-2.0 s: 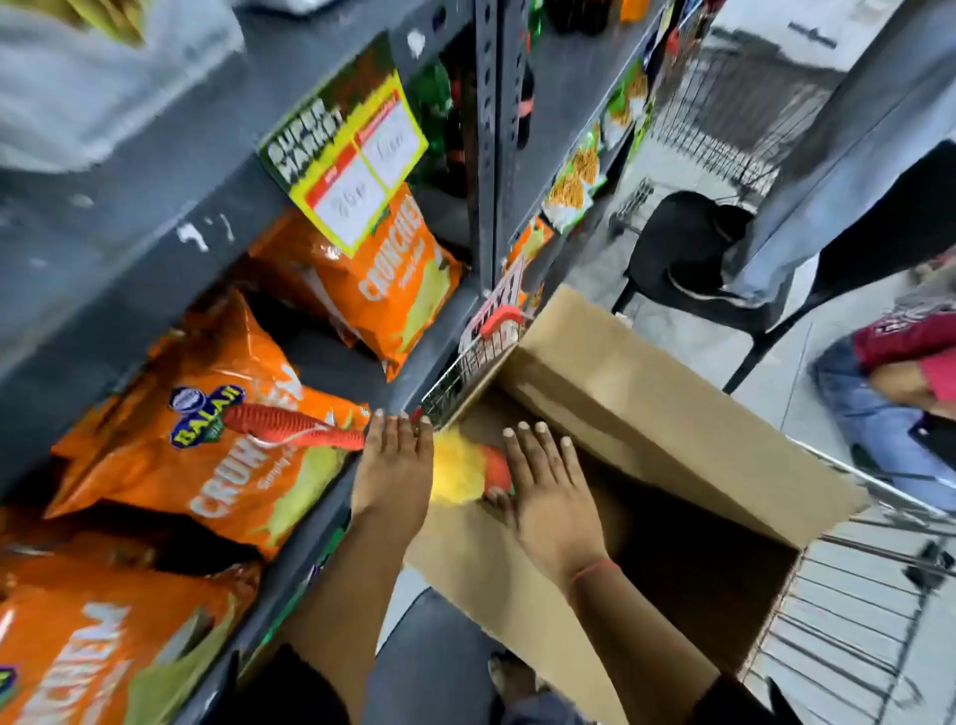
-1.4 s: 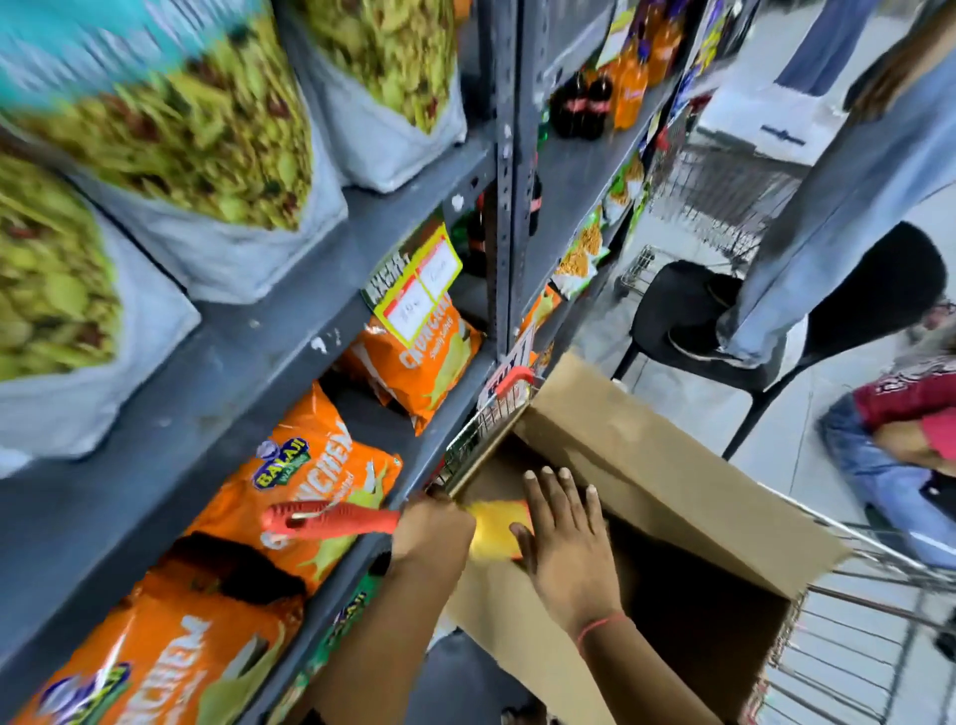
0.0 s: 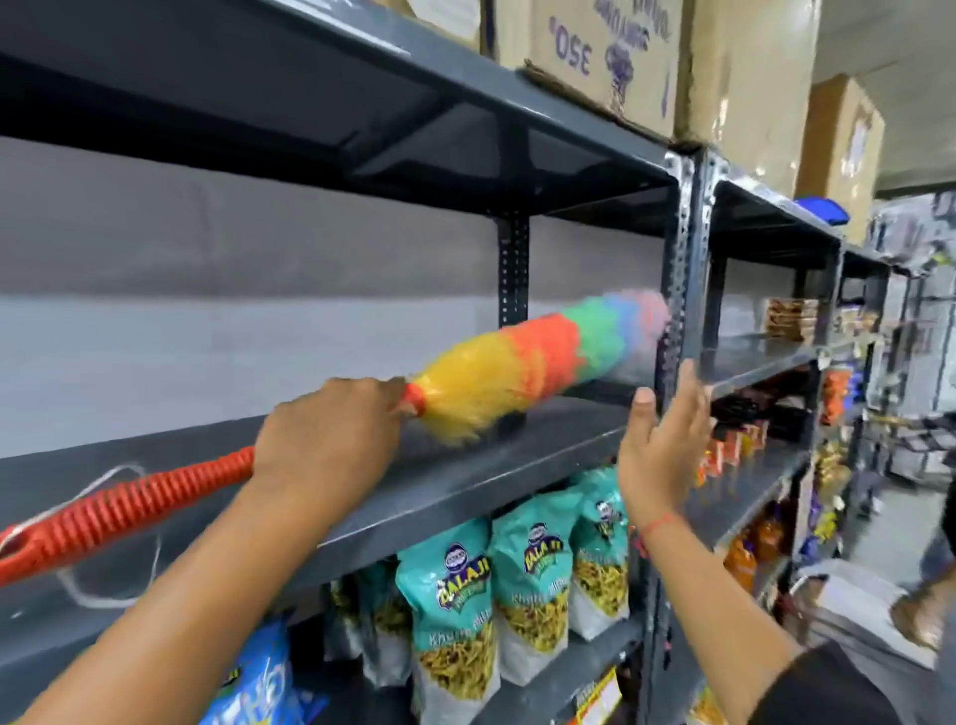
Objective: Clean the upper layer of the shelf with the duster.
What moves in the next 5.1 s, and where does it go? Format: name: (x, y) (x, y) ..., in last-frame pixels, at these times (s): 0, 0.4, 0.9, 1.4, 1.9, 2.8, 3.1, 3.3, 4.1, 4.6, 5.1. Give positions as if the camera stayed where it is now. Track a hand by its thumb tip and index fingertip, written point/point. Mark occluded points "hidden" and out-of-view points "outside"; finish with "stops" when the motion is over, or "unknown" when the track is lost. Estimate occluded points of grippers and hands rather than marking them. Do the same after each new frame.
rainbow feather duster with red handle: (445, 392) (386, 422) (389, 395) (367, 397) (228, 424) outside outside outside (138, 564) outside hidden
left hand: (408, 397)/(414, 389) (347, 418)/(350, 405) (366, 395)/(361, 399) (331, 399)/(307, 442) (157, 433)/(106, 492) outside outside outside (69, 595)/outside unknown
right hand: (647, 384)/(683, 363) (506, 387)/(540, 358) (517, 384)/(548, 352) (512, 388)/(538, 357) (483, 389)/(515, 358) (278, 471)/(309, 429) (277, 472)/(306, 428) (250, 515)/(274, 444) (236, 589)/(242, 498) (154, 605)/(175, 491) outside

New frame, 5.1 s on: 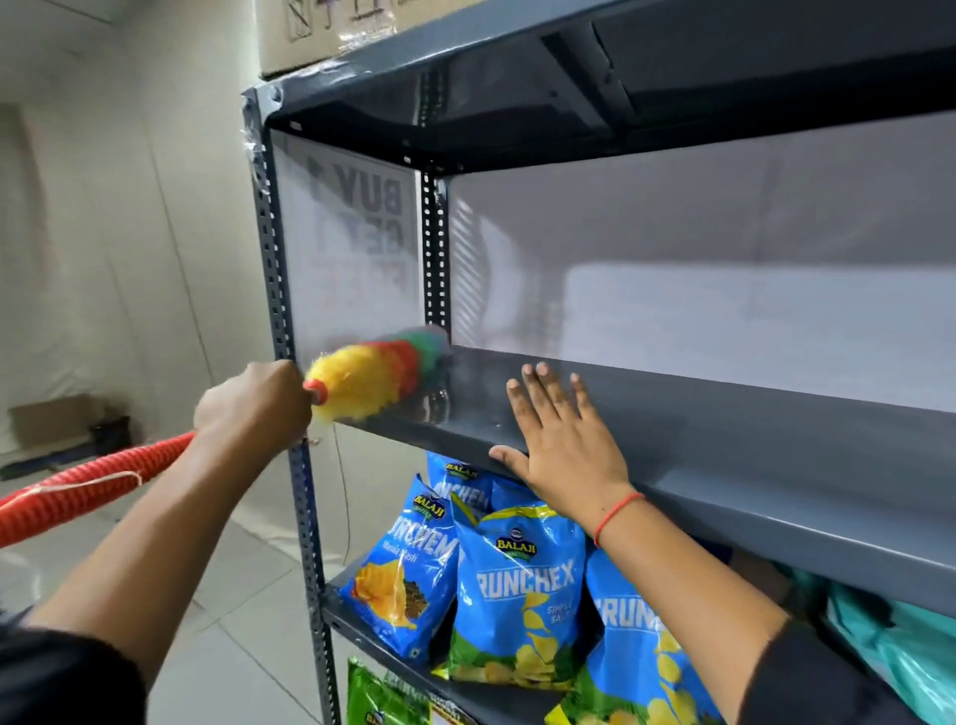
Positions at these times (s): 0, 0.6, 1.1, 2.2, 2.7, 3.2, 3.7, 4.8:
rainbow feather duster with red handle: (341, 383) (310, 392) (275, 379) (477, 398) (653, 431) (771, 406) (906, 443) outside
left hand: (301, 397)/(291, 396) (274, 390)/(246, 415) (249, 379)/(226, 398) (446, 399)/(447, 406) (612, 406)/(621, 413) (734, 394)/(687, 413) (857, 417)/(810, 435) (895, 399)/(894, 413)
right hand: (494, 443)/(526, 402) (447, 439)/(466, 369) (450, 437)/(467, 365) (562, 422)/(605, 362) (791, 435)/(860, 377) (861, 454)/(938, 394) outside outside

